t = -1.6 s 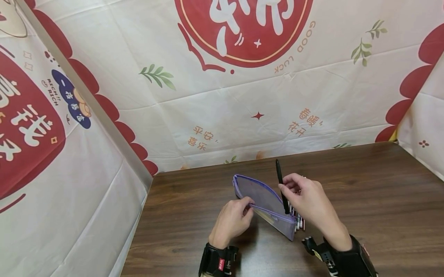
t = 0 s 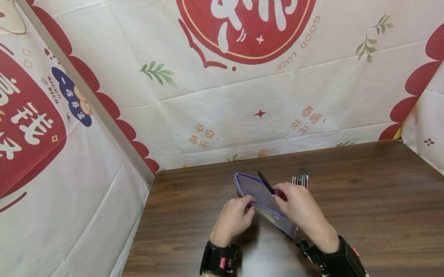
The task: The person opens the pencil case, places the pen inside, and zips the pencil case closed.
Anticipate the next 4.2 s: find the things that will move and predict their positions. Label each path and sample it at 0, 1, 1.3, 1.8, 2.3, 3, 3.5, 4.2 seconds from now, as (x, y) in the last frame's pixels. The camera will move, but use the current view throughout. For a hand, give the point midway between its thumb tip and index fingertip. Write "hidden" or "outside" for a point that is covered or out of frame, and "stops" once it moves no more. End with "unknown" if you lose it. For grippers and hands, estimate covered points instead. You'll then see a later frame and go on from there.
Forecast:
right hand: (279, 195) (278, 199) (278, 200) (278, 198) (287, 192) (306, 187) (309, 188) (311, 191)

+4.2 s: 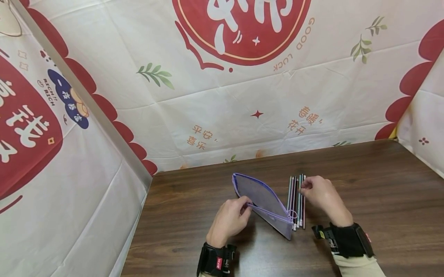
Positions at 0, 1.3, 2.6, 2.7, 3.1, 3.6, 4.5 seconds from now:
red pencil with white eraser: (305, 202) (304, 202) (309, 199) (309, 199) (309, 201) (307, 194) (304, 184)
right hand: (308, 191) (315, 200) (314, 201) (315, 201) (316, 200) (313, 192) (309, 181)

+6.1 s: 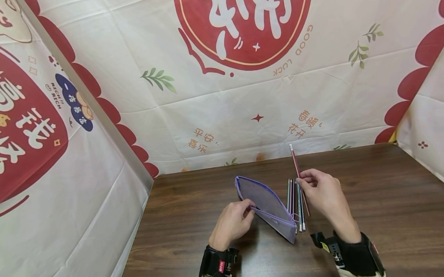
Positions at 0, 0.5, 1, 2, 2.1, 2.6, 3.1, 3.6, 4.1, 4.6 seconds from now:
red pencil with white eraser: (300, 181) (303, 178) (303, 177) (293, 175) (291, 176) (285, 179) (279, 182) (274, 183) (269, 189) (267, 191)
right hand: (306, 178) (309, 178) (309, 177) (299, 176) (297, 177) (291, 179) (284, 183) (279, 185) (274, 192) (273, 195)

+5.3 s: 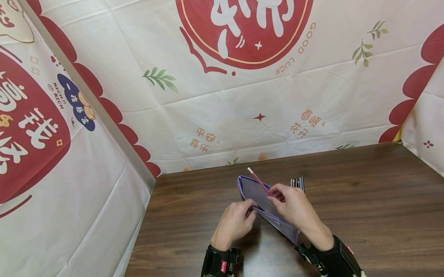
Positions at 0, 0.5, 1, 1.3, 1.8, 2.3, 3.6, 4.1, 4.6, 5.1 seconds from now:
purple mesh pencil case: (268, 209) (269, 210) (270, 210) (269, 210) (270, 210) (269, 209) (269, 211) (260, 224) stops
red pencil with white eraser: (269, 193) (270, 194) (271, 195) (268, 206) (268, 213) (268, 213) (268, 213) hidden hidden hidden
left hand: (264, 210) (264, 210) (265, 210) (265, 210) (264, 209) (264, 210) (262, 214) (256, 216) stops

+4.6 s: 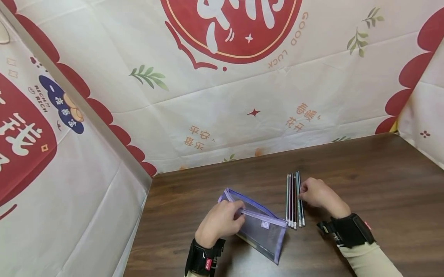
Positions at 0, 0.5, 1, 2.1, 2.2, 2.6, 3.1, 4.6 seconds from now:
dark blue striped pencil: (301, 199) (300, 198) (301, 197) (301, 189) (298, 187) (289, 181) (283, 180) (263, 190)
right hand: (308, 198) (310, 196) (309, 195) (308, 188) (306, 185) (296, 180) (290, 179) (271, 191)

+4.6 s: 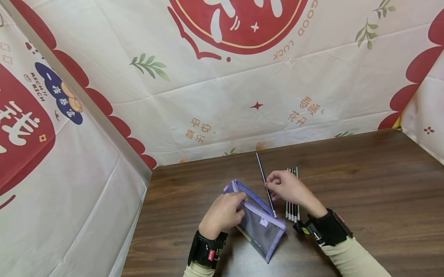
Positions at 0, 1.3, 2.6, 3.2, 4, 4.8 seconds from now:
purple mesh pencil case: (255, 219) (256, 217) (256, 217) (255, 217) (253, 204) (250, 207)
dark blue striped pencil: (266, 185) (257, 202) (258, 209) (257, 211) hidden hidden
left hand: (249, 208) (250, 205) (251, 205) (251, 204) (247, 197) (244, 197)
right hand: (274, 186) (267, 203) (266, 204) (266, 202) (264, 196) (276, 183)

